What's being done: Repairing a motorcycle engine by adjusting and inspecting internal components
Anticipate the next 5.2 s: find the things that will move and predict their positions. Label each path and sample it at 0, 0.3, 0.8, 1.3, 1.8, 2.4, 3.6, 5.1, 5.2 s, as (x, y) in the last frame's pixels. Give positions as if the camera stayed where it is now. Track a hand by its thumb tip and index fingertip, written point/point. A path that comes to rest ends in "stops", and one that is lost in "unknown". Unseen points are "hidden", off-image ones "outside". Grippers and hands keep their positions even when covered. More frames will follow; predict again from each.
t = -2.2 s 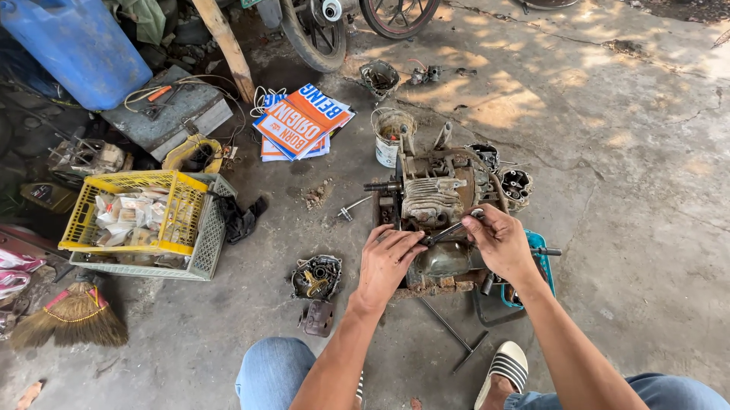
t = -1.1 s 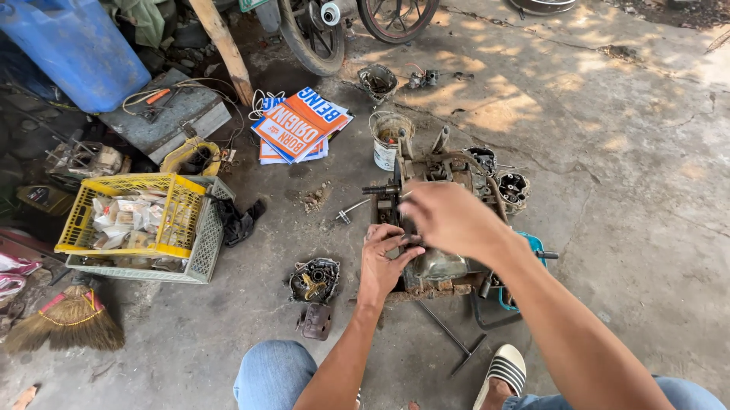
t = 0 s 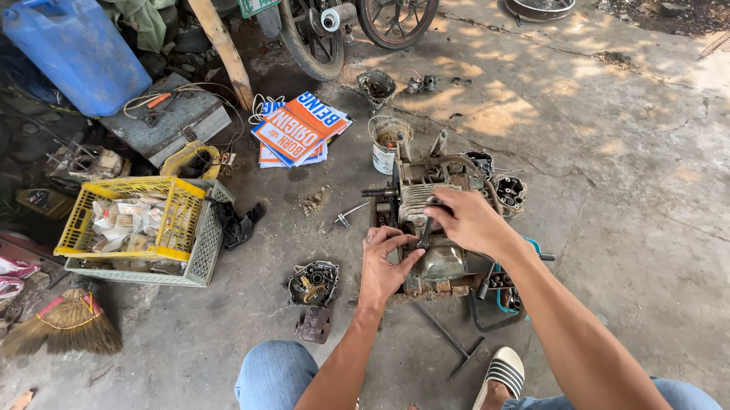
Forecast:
dark metal wrench: (429, 224) (425, 221) (418, 214) (446, 230) (437, 228) hidden (444, 235) stops
right hand: (434, 209)/(427, 206) (395, 237)/(380, 230) (422, 201)/(416, 199) (461, 219)/(455, 222) (447, 216)/(442, 217) (383, 252)/(369, 248) (456, 225)/(450, 230) (463, 218)/(456, 221) (459, 219)/(453, 222)

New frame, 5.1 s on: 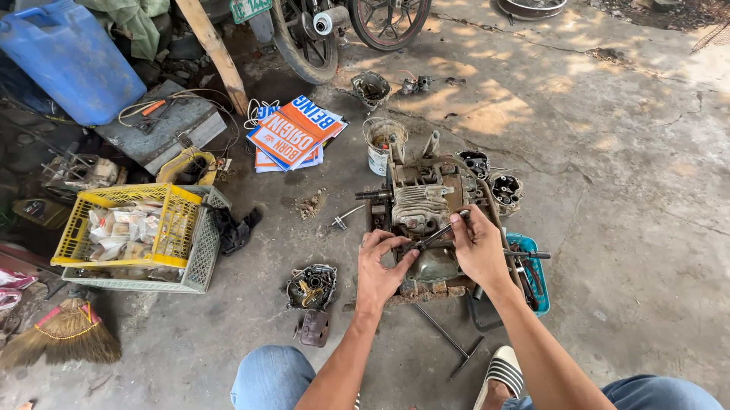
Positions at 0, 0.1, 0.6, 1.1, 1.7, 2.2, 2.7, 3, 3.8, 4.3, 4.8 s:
dark metal wrench: (440, 231) (439, 232) (413, 228) (422, 229) (433, 230) hidden hidden hidden (436, 229) (432, 229) (426, 228)
right hand: (455, 219)/(448, 222) (452, 220)/(445, 224) (409, 208)/(401, 204) (365, 246)/(354, 244) (446, 216)/(439, 221) (398, 216)/(385, 209) (366, 242)/(368, 240) (340, 241)/(334, 235) (449, 212)/(442, 215) (441, 212)/(435, 214) (434, 213)/(430, 215)

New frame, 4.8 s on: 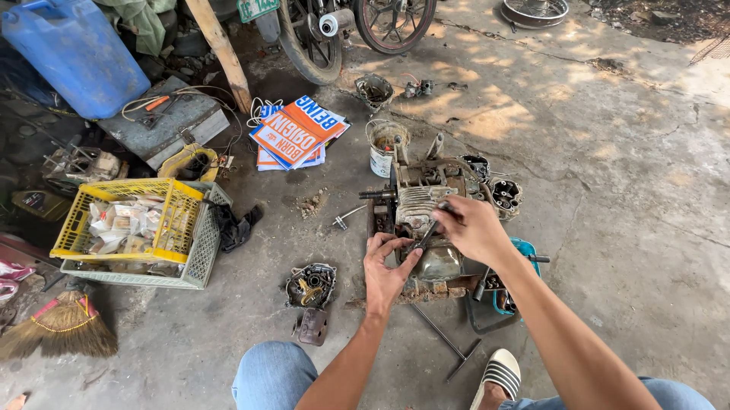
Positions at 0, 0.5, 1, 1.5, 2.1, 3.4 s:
dark metal wrench: (431, 229) (405, 236) (378, 244) (406, 210) (442, 235) hidden
right hand: (440, 214)/(435, 216) (377, 249)/(367, 240) (372, 242)/(372, 241) (413, 190)/(411, 195) (461, 220)/(455, 223) (411, 212)/(403, 208)

